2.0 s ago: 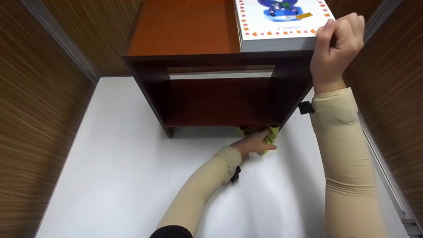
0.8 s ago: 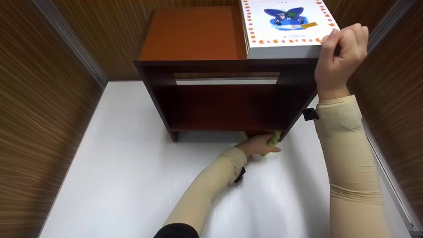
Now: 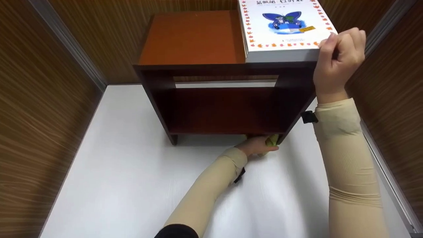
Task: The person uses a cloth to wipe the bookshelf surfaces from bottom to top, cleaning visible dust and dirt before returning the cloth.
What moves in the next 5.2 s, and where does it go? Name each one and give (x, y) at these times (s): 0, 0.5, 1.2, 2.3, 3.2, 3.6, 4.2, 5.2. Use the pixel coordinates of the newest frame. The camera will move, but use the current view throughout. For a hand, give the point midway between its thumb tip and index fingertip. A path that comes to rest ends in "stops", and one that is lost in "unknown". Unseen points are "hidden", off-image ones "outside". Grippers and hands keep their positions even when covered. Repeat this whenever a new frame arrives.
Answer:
left hand: (280, 137) (277, 138) (281, 140) (282, 135) (284, 150) (283, 143) (282, 140) (284, 144)

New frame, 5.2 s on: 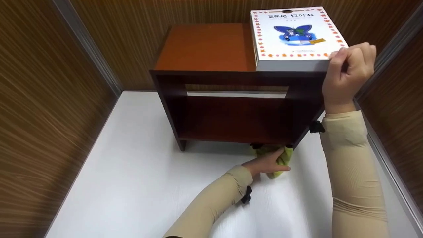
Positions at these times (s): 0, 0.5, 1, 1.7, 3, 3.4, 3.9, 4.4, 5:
yellow-green cloth with black trim: (278, 159) (278, 156) (279, 156) (278, 157) (279, 157) (278, 157) (277, 157) (277, 165) (256, 159)
left hand: (293, 155) (292, 150) (292, 150) (290, 154) (292, 155) (292, 152) (290, 146) (289, 155) (254, 141)

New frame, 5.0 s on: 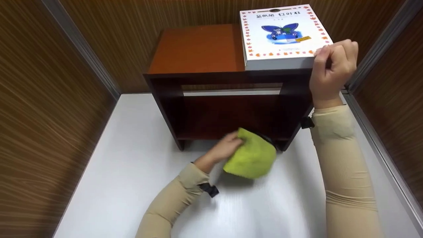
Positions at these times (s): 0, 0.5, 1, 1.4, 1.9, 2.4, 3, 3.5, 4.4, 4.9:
yellow-green cloth with black trim: (252, 155) (191, 104) (200, 125) (199, 114) (199, 115) (200, 115) (198, 126) (199, 118) (199, 111) hidden
left hand: (250, 138) (206, 114) (216, 123) (217, 110) unknown

